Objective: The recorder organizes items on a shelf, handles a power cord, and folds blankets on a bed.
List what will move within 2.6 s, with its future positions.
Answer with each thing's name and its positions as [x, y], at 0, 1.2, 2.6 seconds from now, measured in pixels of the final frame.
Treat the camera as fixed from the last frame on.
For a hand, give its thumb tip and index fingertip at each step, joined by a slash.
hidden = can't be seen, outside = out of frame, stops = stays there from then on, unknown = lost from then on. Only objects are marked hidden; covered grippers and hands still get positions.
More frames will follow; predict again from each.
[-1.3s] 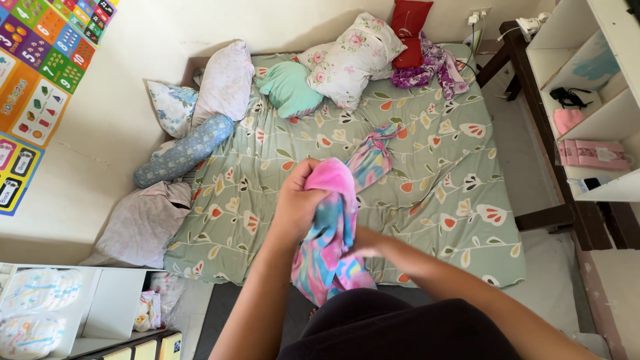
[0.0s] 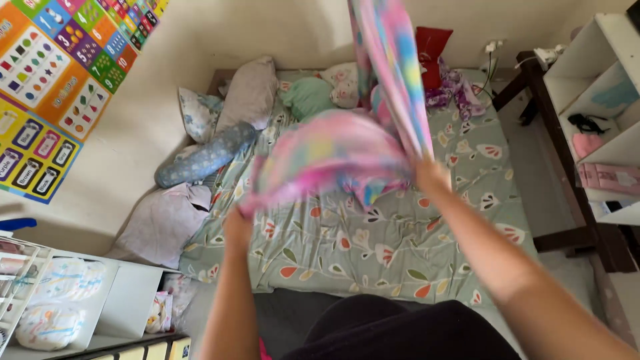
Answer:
pink and blue tie-dye blanket: [350, 145] [344, 221] [377, 169]
left hand: [249, 209]/[244, 212] [366, 284]/[366, 242] [373, 140]/[370, 133]
right hand: [415, 165]/[420, 165] [382, 280]/[379, 275] [443, 139]/[440, 136]

